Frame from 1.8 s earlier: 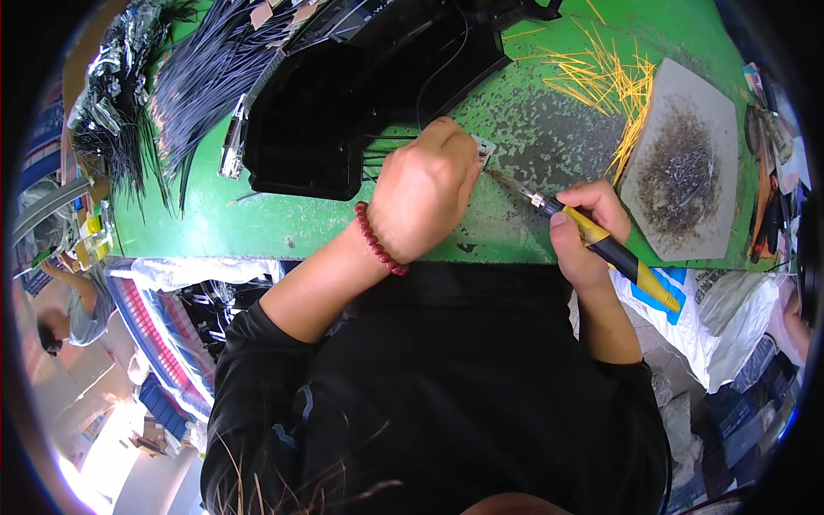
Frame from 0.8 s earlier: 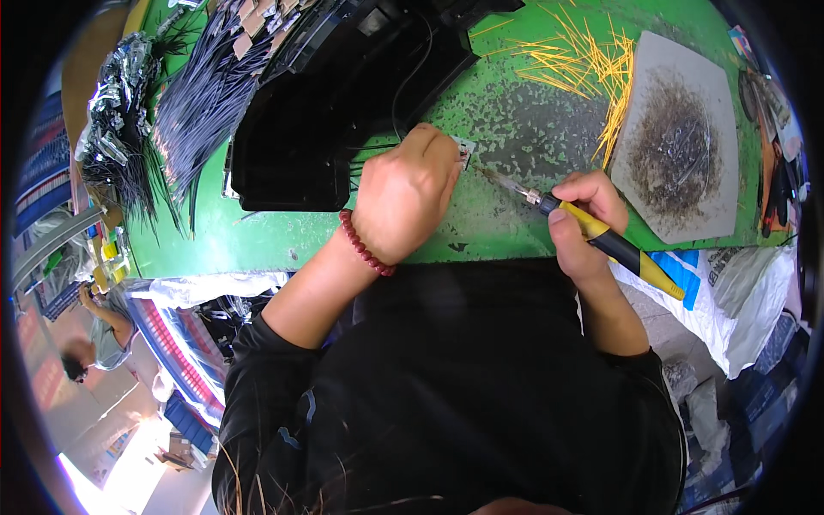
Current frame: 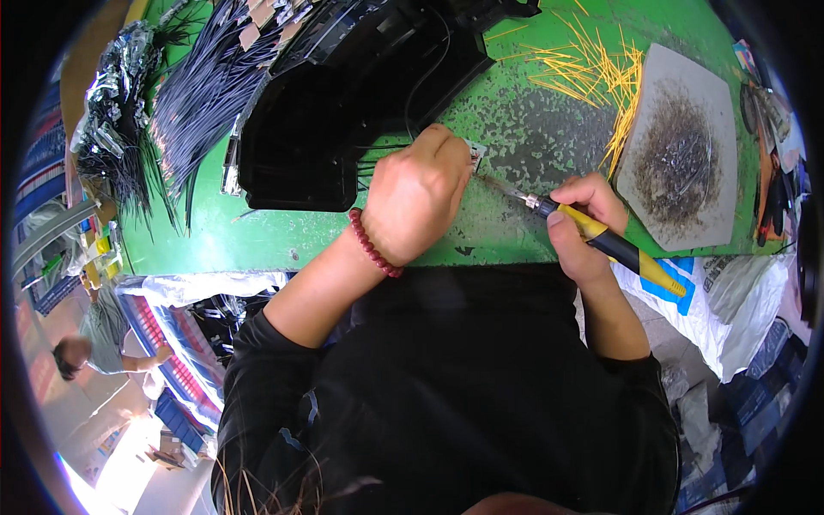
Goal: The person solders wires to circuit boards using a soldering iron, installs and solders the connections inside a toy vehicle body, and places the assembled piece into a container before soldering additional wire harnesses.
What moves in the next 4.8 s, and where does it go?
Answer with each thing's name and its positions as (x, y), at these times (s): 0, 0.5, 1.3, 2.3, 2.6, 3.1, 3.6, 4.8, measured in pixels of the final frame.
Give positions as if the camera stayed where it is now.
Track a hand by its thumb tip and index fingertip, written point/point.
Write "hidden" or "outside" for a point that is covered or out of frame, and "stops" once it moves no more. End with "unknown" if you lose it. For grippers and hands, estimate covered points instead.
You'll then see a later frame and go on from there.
yellow and black soldering iron: (590, 229) (592, 224) (537, 185) (692, 147) (654, 169) (663, 179) (579, 158) (595, 183)
black toy vehicle body: (355, 97) (355, 97) (355, 97) (405, 37) (420, 32) (456, 9) (208, 253) (263, 344)
small circuit board with wires: hidden hidden (477, 167) (638, 70) (596, 114) hidden hidden hidden
right hand: (546, 211)/(557, 201) (546, 206)/(559, 199) (502, 179)/(497, 167) (644, 81)/(700, 75) (609, 121)/(648, 113) (618, 96)/(637, 58) (506, 119)/(502, 78) (536, 139)/(544, 104)

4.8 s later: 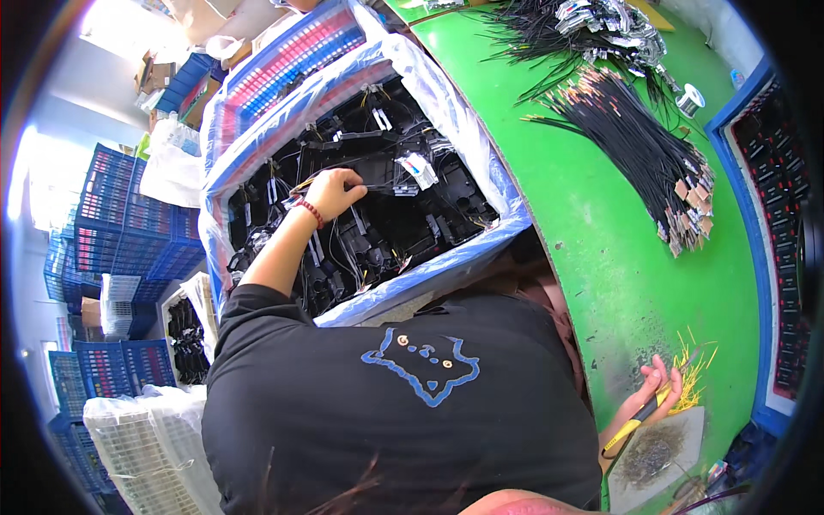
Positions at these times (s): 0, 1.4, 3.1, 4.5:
yellow and black soldering iron: (648, 409) (638, 417) (627, 420) (640, 401)
black toy vehicle body: (380, 187) (383, 169) (410, 129) hidden
left hand: (361, 194)/(357, 186) (364, 160)/(372, 174) (388, 108)/(373, 99) (671, 185)/(672, 180)
right hand: (659, 372)/(672, 368) (652, 384)/(664, 380) (642, 372)/(658, 368) (639, 376)/(651, 372)

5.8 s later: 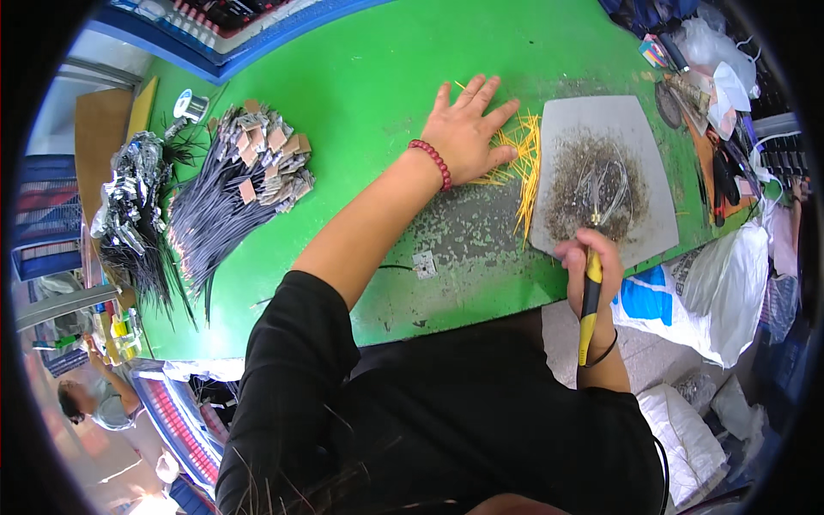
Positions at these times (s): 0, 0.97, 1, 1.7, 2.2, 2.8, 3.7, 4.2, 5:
yellow and black soldering iron: (592, 274) (663, 281) (662, 282) (656, 287) (540, 283) (521, 286) (544, 255) (546, 243) (540, 239)
short yellow wire: hidden hidden hidden (398, 252) (414, 273) (416, 272) (400, 277) stops
left hand: (513, 151)/(516, 101) (439, 173)/(436, 170) (435, 176)/(432, 172) (384, 256)/(379, 255) (402, 280)/(396, 278) (403, 276)/(397, 279) (347, 400)/(336, 390) (374, 393)/(366, 384) (392, 349)/(382, 337)
right hand: (570, 250)/(577, 233) (671, 269)/(657, 238) (663, 264)/(652, 241) (647, 269)/(648, 260) (514, 282)/(516, 268) (492, 283)/(498, 268) (517, 250)/(513, 235) (518, 232)/(517, 227) (512, 234)/(510, 226)

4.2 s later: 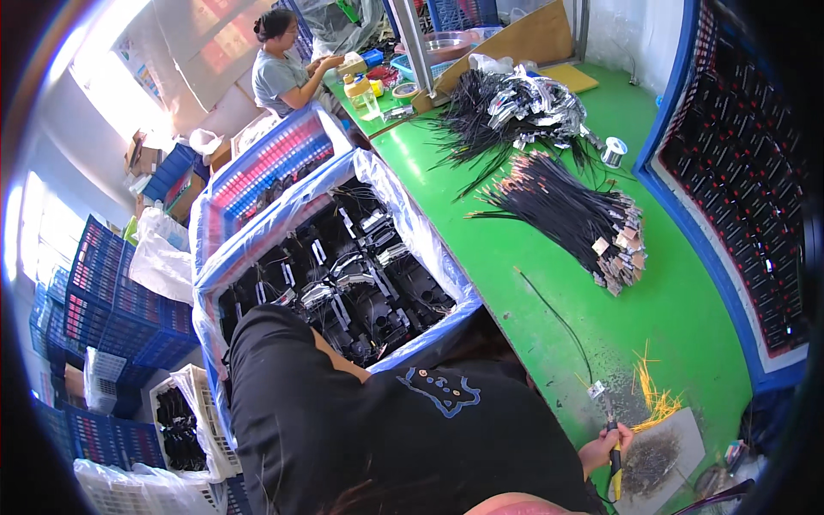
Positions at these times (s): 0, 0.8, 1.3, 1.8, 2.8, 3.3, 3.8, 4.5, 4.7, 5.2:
yellow and black soldering iron: (614, 449) (612, 445) (610, 440) (610, 438) (639, 487) outside outside outside (614, 500) (600, 453)
short yellow wire: hidden hidden hidden hidden (630, 385) (614, 381) (595, 376) (577, 390) (577, 392) (588, 385)
left hand: (435, 380)/(429, 367) (482, 382)/(480, 370) (473, 380)/(474, 369) (433, 379)/(434, 370) (625, 383)/(630, 380) (629, 385)/(633, 383) (589, 368)/(594, 367) (569, 387)/(574, 386) (570, 388)/(574, 387) (581, 384)/(582, 382)
right hand: (615, 430)/(616, 428) (610, 428)/(613, 424) (612, 428)/(614, 425) (611, 426)/(613, 423) (649, 474)/(654, 468) outside outside outside (618, 489)/(623, 483) (597, 434)/(599, 434)

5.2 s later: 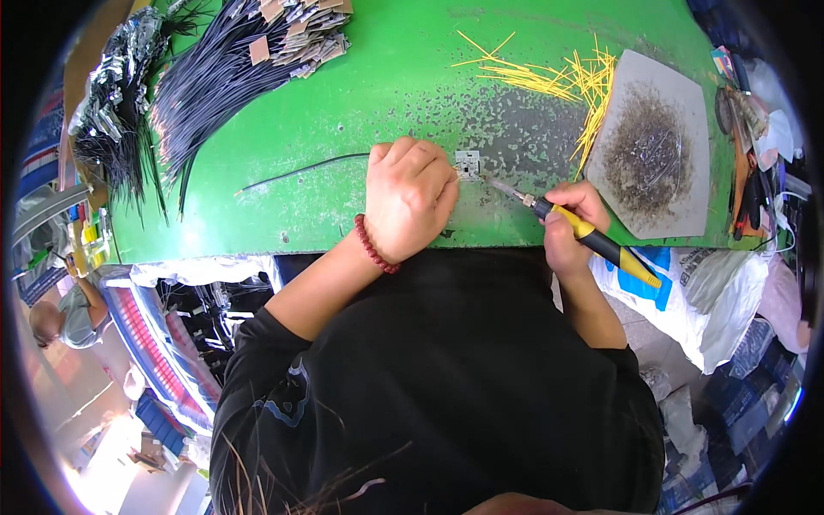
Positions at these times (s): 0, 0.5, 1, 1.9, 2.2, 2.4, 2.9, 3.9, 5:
yellow and black soldering iron: (577, 227) (565, 230) (554, 204) (532, 173) (526, 172) (529, 175) (516, 87) (538, 82) (516, 174)
chrome light piece with black wires: hidden hidden hidden hidden (130, 109) (106, 128) (61, 106) outside (224, 175)
short yellow wire: (458, 174) (460, 176) (441, 179) (408, 186) stops
left hand: (450, 178)/(447, 179) (450, 178)/(447, 181) (448, 180)/(445, 177) (154, 117)/(153, 121) (124, 114)/(123, 114) (99, 144)/(98, 142) unknown
right hand: (546, 210)/(550, 201) (532, 217)/(539, 204) (517, 190)/(526, 155) (501, 153)/(503, 123) (497, 154)/(499, 130) (498, 151)/(499, 127) (414, 80)/(447, 21) (479, 53)/(468, 15) (464, 159)/(468, 125)

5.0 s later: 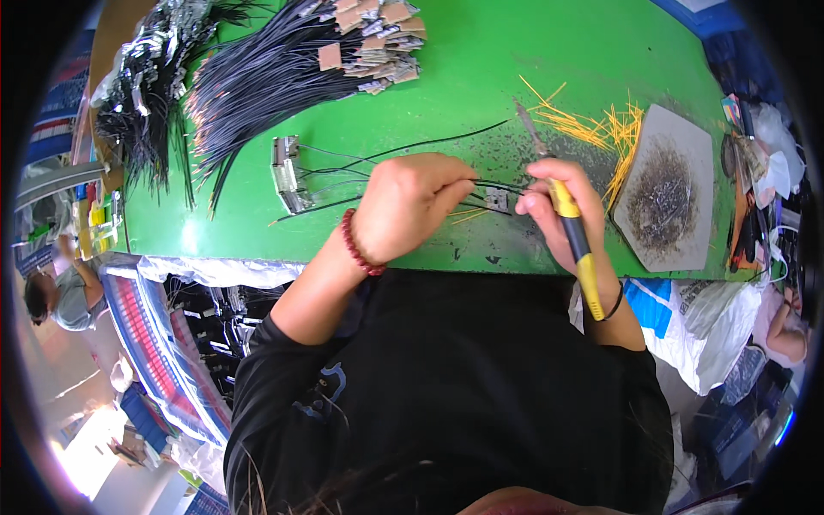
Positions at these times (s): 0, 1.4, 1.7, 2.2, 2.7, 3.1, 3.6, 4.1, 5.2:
yellow and black soldering iron: (566, 212) (571, 228) (563, 224) (653, 259) (686, 309) (685, 298) (691, 296) (605, 251) (598, 250)
chrome light piece with black wires: (288, 175) (304, 174) (305, 172) (303, 169) (336, 174) (338, 172) (321, 180) (299, 174) (301, 174)
left hand: (463, 186)/(464, 178) (502, 217)/(501, 212) (500, 218)/(500, 213) (495, 202)/(495, 201) (481, 198)/(482, 197) (479, 199)/(481, 197) (479, 200)/(479, 199) (487, 200)/(484, 200) (488, 200)/(485, 198)
right hand: (523, 195)/(531, 166) (528, 211)/(545, 182) (518, 209)/(535, 175) (660, 264)/(646, 214) (683, 284)/(688, 280) (683, 276)/(686, 272) (686, 273)/(689, 272) (577, 237)/(586, 228) (564, 235)/(575, 227)

